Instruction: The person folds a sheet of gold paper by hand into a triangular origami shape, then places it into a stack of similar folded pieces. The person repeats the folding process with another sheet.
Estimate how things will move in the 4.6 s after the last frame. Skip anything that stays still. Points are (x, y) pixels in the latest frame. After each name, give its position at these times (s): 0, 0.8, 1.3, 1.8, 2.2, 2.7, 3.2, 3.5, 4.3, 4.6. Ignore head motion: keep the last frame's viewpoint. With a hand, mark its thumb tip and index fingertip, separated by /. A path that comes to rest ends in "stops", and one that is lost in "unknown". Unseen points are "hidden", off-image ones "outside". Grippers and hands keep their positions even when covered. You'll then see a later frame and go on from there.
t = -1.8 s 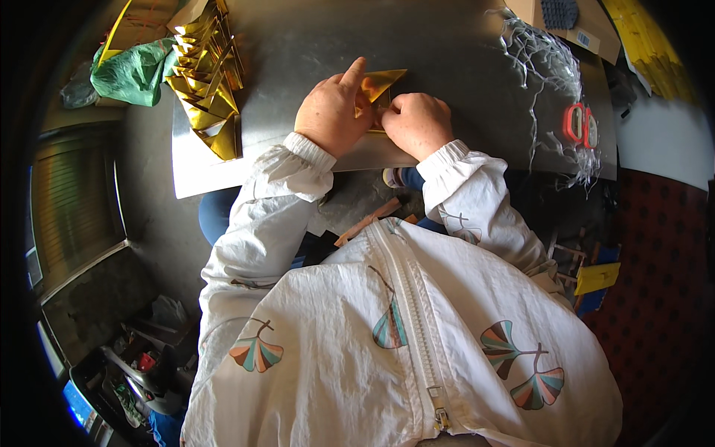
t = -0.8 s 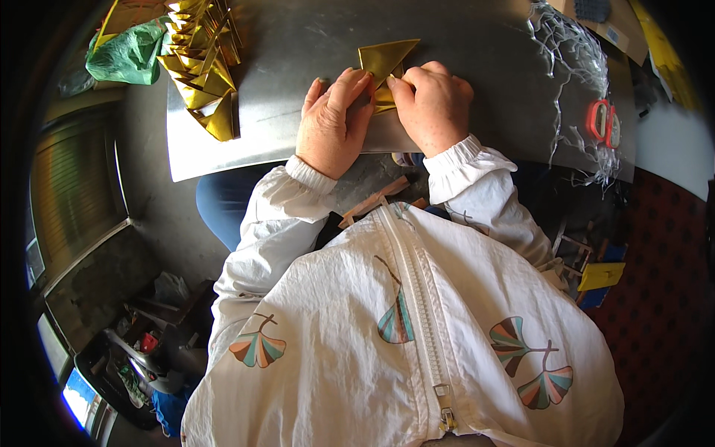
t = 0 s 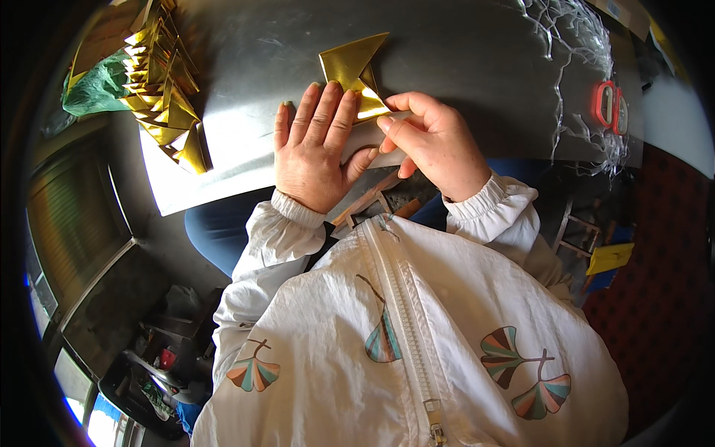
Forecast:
left hand: (378, 150)/(353, 91) (390, 178)/(374, 105) (392, 179)/(372, 105) (394, 184)/(378, 111) (391, 185)/(375, 111) (390, 181)/(372, 109) (388, 179)/(367, 110) (388, 178)/(368, 110) (384, 171)/(364, 114) (388, 172)/(367, 112)
right hand: (381, 117)/(378, 104) (392, 121)/(393, 123) (388, 125)/(392, 122) (386, 110)/(389, 124) (387, 108)/(392, 120) (384, 107)/(393, 109) (399, 123)/(407, 114) (395, 120)/(401, 118) (405, 130)/(413, 123) (401, 158)/(385, 116)

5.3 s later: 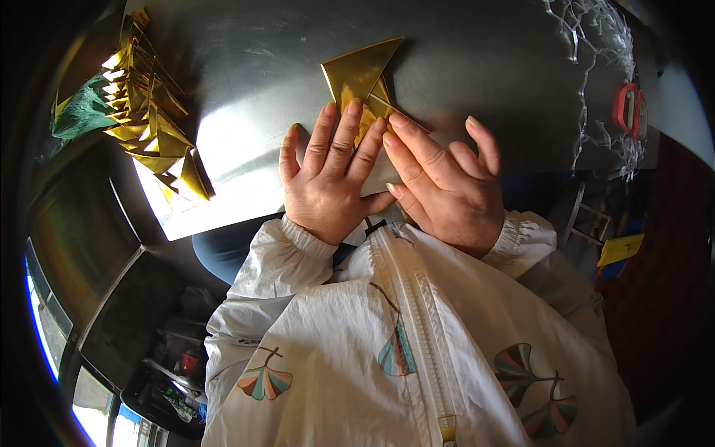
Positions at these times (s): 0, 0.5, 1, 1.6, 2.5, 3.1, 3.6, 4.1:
folded gold paper triangle: (366, 92) (360, 99) (363, 93) (368, 174) (198, 222) (180, 178) (179, 171) (179, 171)
left hand: (402, 184)/(380, 117) (391, 196)/(370, 130) (405, 172)/(367, 90) (349, 174)/(343, 154) (198, 205)/(186, 197) (231, 175)/(188, 154) (248, 192)/(196, 156) (236, 189)/(190, 163)
right hand: (401, 188)/(393, 143) (392, 165)/(388, 119) (395, 161)/(386, 118) (449, 170)/(459, 109) (228, 185)/(246, 183) (202, 145)/(221, 146) outside unknown

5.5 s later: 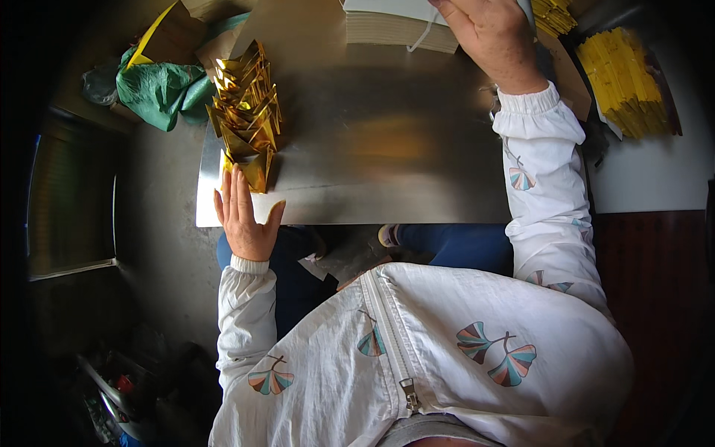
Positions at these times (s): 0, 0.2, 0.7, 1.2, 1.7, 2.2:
gold foil sheet with white back: hidden (425, 118) (403, 176) (400, 188) stops
left hand: (281, 199)/(243, 168) (340, 205)/(319, 164) (355, 216)/(357, 214) (333, 202)/(336, 205) (332, 199)/(328, 208) (330, 198)/(326, 214)
right hand: (442, 3)/outside (420, 173)/(425, 175) (458, 218)/(456, 201) (465, 183)/(466, 193) stops

